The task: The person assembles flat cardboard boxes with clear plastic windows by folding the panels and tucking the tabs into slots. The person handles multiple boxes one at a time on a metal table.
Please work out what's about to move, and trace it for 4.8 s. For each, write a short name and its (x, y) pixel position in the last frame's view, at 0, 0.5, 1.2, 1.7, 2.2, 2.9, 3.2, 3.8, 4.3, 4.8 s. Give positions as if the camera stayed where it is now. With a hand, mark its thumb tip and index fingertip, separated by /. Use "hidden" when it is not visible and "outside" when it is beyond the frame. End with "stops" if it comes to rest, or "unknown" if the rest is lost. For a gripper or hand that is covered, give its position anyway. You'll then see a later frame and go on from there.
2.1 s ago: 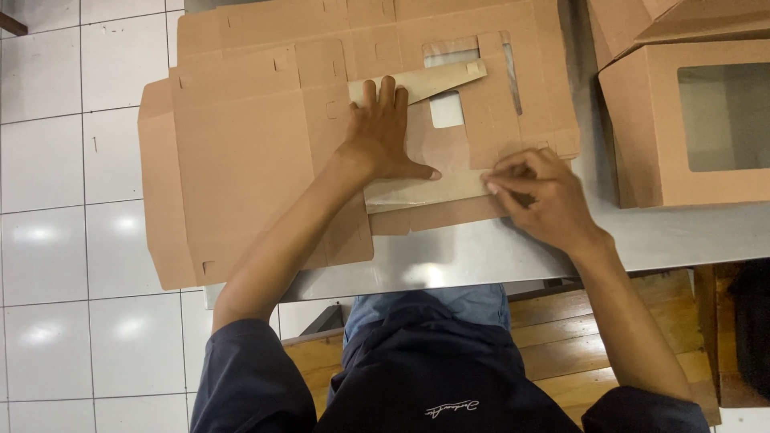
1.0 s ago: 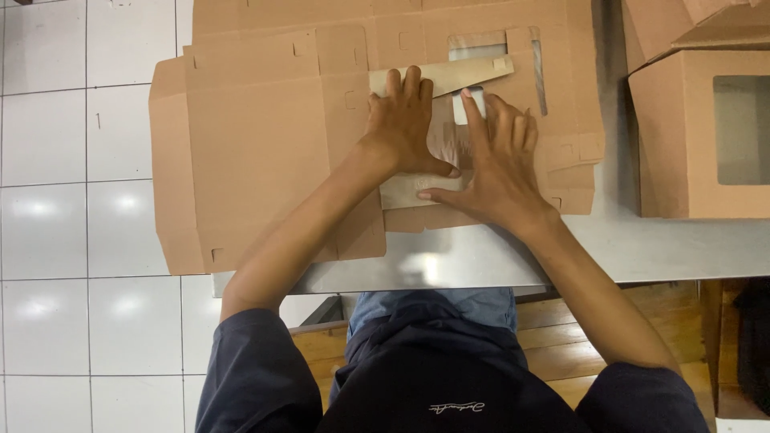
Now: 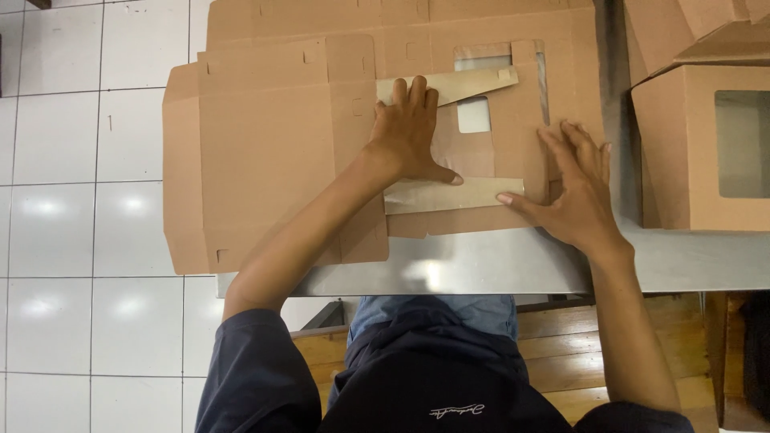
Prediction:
flat cardboard box blank with window: (359, 149) (360, 150) (358, 151) (356, 152) (357, 152) (351, 165) stops
left hand: (459, 186)/(423, 109) (458, 187)/(422, 111) (452, 179)/(427, 108) (436, 175)/(426, 108) (450, 187)/(426, 104) (450, 212)/(428, 122) (449, 209)/(427, 126) (447, 210)/(422, 125) (447, 208)/(440, 128) (446, 209)/(439, 129)
right hand: (501, 201)/(537, 130) (512, 198)/(544, 129) (411, 207)/(447, 109) (405, 213)/(447, 130) (488, 205)/(519, 144) (460, 117)/(469, 83) (405, 109)/(440, 25) (432, 105)/(484, 14) (505, 104)/(521, 33) (473, 106)/(519, 35)

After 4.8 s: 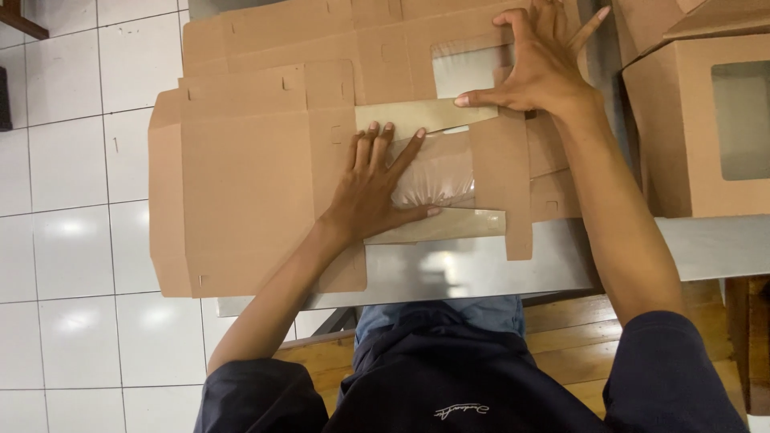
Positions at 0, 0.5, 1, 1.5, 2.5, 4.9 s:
flat cardboard box blank with window: (338, 174) (336, 174) (335, 175) (334, 175) (335, 177) (293, 172)
right hand: (457, 105)/(499, 25) (415, 107)/(454, 21) (363, 115)/(389, 33) (441, 107)/(478, 31) (435, 109)/(480, 36) (420, 222)/(387, 225)

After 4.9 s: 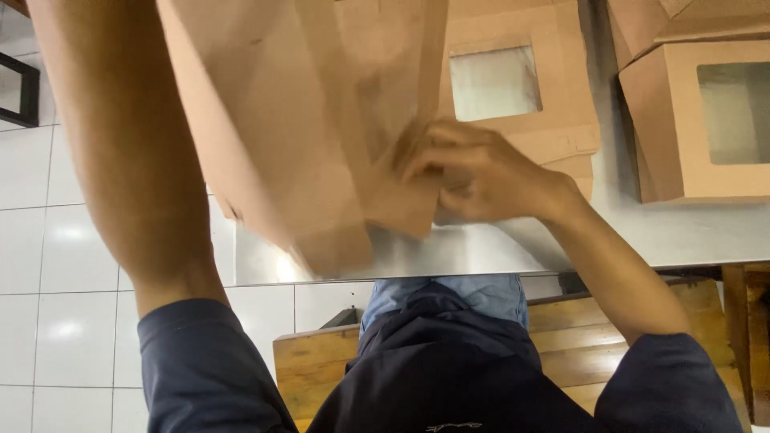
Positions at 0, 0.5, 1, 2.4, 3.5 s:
flat cardboard box blank with window: (331, 126) (377, 159) (367, 149) (421, 99) (409, 89)
right hand: (439, 181)/(410, 178) (482, 20)/(484, 27) outside/(465, 22) (476, 44)/outside (455, 133)/(436, 122)

